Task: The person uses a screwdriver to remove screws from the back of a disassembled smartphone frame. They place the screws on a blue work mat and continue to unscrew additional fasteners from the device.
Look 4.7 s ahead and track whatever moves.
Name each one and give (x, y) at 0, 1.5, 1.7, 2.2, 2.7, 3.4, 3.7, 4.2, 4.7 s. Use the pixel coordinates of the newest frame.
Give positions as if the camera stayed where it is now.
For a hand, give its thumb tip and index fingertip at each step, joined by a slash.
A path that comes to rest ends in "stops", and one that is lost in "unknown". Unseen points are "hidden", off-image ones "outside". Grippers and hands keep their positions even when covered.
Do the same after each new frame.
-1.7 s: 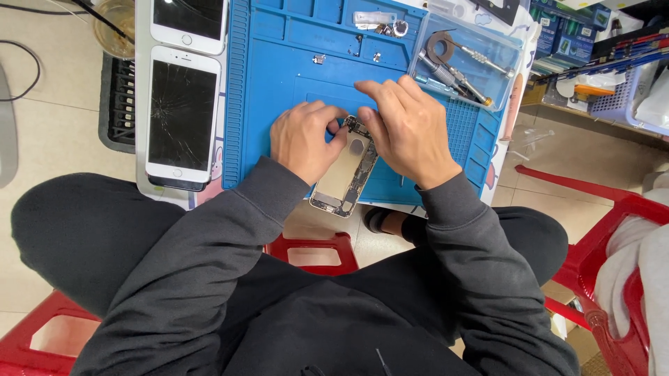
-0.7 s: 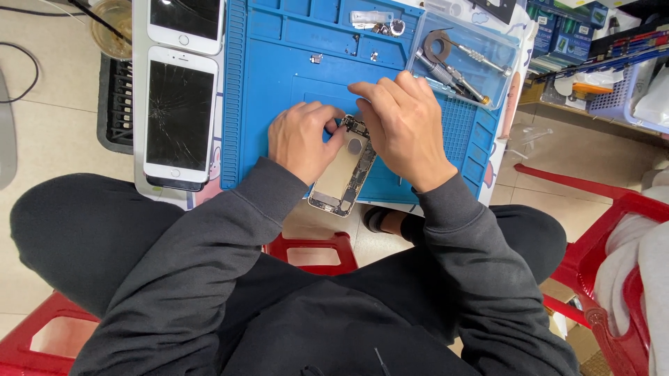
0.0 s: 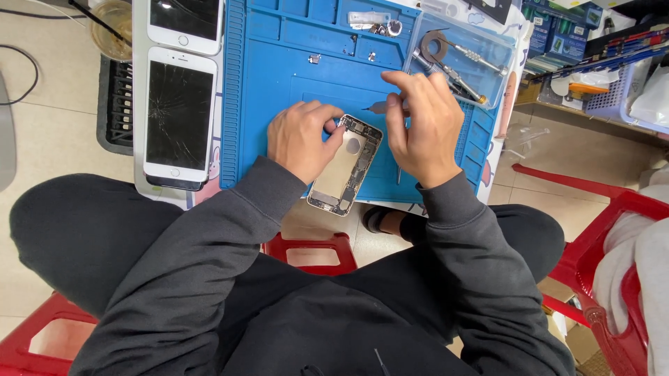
silver precision screwdriver: (391, 108) (397, 112) (401, 112) (408, 115) (430, 108) (429, 133) stops
left hand: (340, 127)/(340, 117) (351, 125)/(352, 115) (353, 123)/(355, 122) (359, 124)/(361, 126) (364, 133)/(367, 132) (370, 136)/(372, 138) stops
right hand: (397, 92)/(382, 75) (418, 92)/(404, 74) (422, 91)/(408, 74) (413, 99)/(408, 82) (427, 103)/(415, 100) (417, 132)/(411, 125) (414, 133)/(411, 128) stops

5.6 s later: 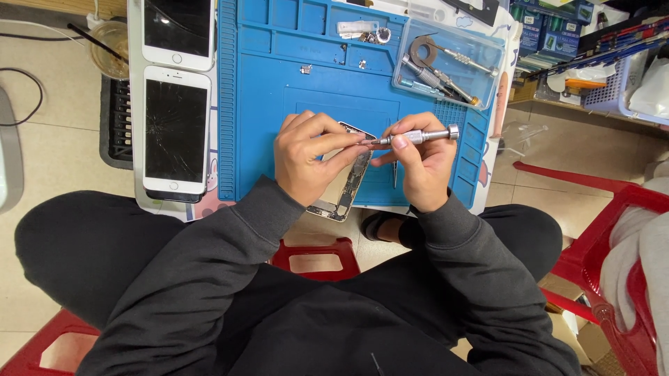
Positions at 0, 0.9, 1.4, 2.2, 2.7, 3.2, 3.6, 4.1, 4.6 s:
silver precision screwdriver: (413, 137) (378, 123) (375, 123) (371, 125) (359, 115) (357, 107) hidden hidden hidden
left hand: (363, 143)/(364, 138) (335, 141)/(331, 132) (335, 140)/(331, 131) (334, 141)/(331, 131) (360, 174)/(341, 141) (366, 165)/(339, 126) (366, 164)/(339, 127) (366, 163)/(340, 127) (368, 170)/(341, 132)
right hand: (397, 136)/(395, 133) (361, 119)/(361, 117) (360, 119)/(361, 117) (354, 121)/(355, 117) (342, 118)/(341, 113) (352, 103)/(353, 102) (347, 103)/(331, 91) (346, 99)/(336, 99) (348, 106)/(340, 106)

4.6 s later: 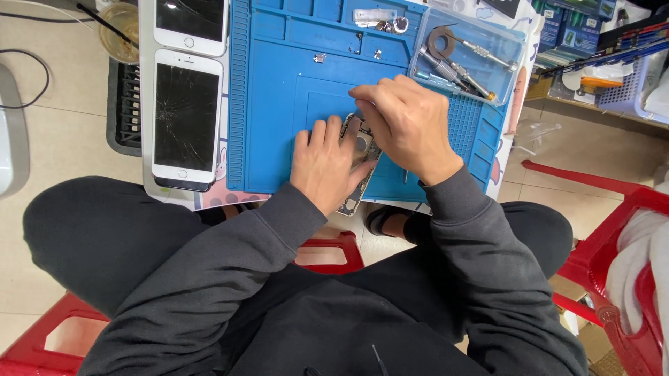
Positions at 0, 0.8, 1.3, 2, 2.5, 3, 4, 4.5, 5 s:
silver precision screwdriver: hidden hidden (415, 102) (418, 100) (416, 101) (417, 103) (436, 119) (392, 118) (388, 117)
left hand: (379, 164)/(353, 124) (376, 165)/(353, 123) (376, 162)/(353, 120) (294, 76)/(290, 74) (271, 59)/(288, 56) (286, 45)/(283, 53) (335, 92)/(328, 95) (330, 115)/(320, 118) (324, 125)/(320, 123)
right hand: (363, 97)/(355, 96) (372, 98)/(362, 83) (427, 83)/(421, 69) (405, 90)/(403, 100) (403, 91)/(403, 103) (404, 92)/(404, 104) (448, 111)/(425, 111) (398, 110)/(383, 109) (392, 111)/(380, 109)

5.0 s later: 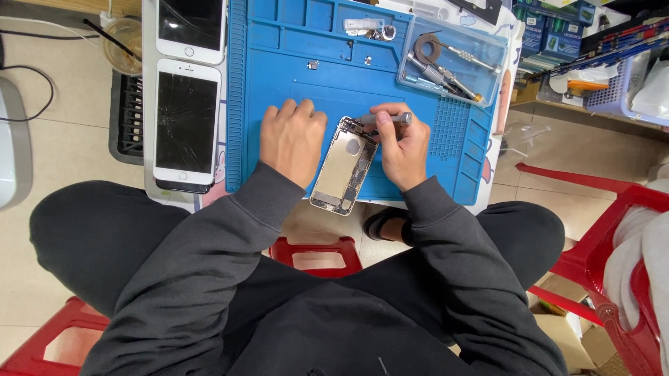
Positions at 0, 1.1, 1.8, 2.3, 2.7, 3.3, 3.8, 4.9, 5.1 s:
silver precision screwdriver: (380, 119) (378, 120) (387, 115) (423, 134) (426, 142) (424, 142) (425, 137) (432, 160) (430, 162)
left hand: (320, 129)/(316, 127) (319, 123)/(315, 122) (328, 118)/(324, 118) (355, 125)/(369, 127) (360, 132)/(373, 134) (357, 129)/(368, 133) (349, 125)/(341, 114) (367, 143)/(353, 127) (368, 143)/(350, 126)
right hand: (384, 113)/(373, 112) (381, 112)/(370, 111) (393, 108)/(380, 107) (408, 132)/(408, 126) (411, 139)/(412, 134) (409, 138)/(409, 133) (411, 135)/(411, 131) (424, 158)/(424, 150) (420, 160)/(420, 152)

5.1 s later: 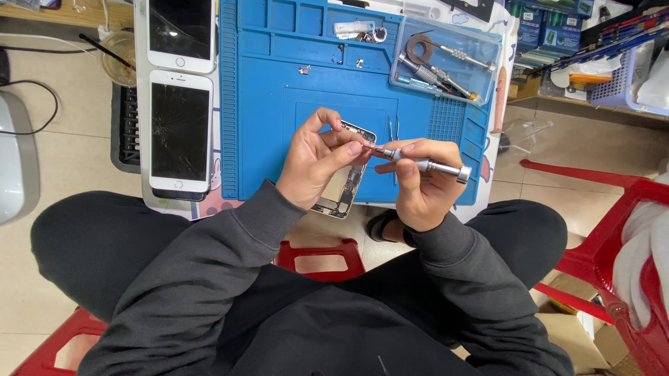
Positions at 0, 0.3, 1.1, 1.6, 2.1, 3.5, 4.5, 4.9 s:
silver precision screwdriver: (418, 163) (419, 160) (415, 157) (412, 142) (409, 132) stops
left hand: (357, 145)/(340, 128) (358, 145)/(340, 128) (358, 145)/(337, 128) (352, 136)/(331, 124) (363, 144)/(340, 139) (363, 146)/(364, 143) (364, 150)/(367, 146) (363, 143)/(365, 137)
right hand: (407, 161)/(409, 152) (406, 157)/(406, 150) (402, 153)/(403, 150) (395, 140)/(395, 136) (410, 128)/(400, 125) stops

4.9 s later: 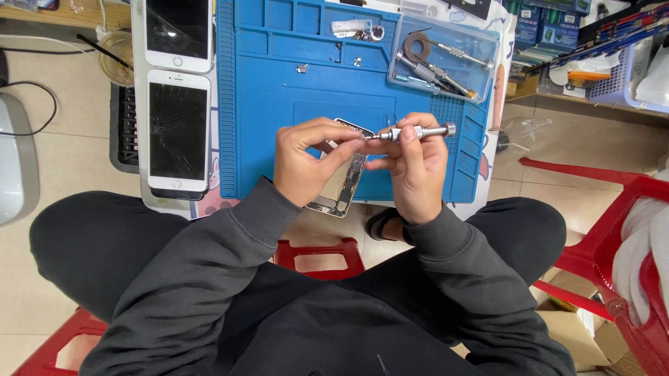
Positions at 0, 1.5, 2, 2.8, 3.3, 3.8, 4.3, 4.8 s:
gold opened smartphone frame: (340, 169) (328, 146) (325, 141) (338, 118) (328, 111) (321, 126) (296, 118) (312, 126)
silver precision screwdriver: (412, 133) (477, 87) (458, 73) (456, 78) stops
thin metal tweezers: (392, 148) (392, 148) (392, 148) (392, 148) (401, 140) (406, 136) (420, 141) (421, 129)
left hand: (362, 141)/(364, 135) (306, 124)/(314, 117) (305, 124)/(302, 126) (324, 116)/(339, 124) (313, 107)/(328, 107) (309, 122)/(319, 116) (277, 114)/(275, 83) (293, 118)/(301, 92)
right hand: (412, 128)/(403, 125) (475, 89)/(475, 77) (463, 71)/(462, 64) (398, 140)/(406, 136) (400, 146)/(410, 150) (407, 143)/(419, 147) (423, 131)/(410, 130) (415, 129)/(413, 127)

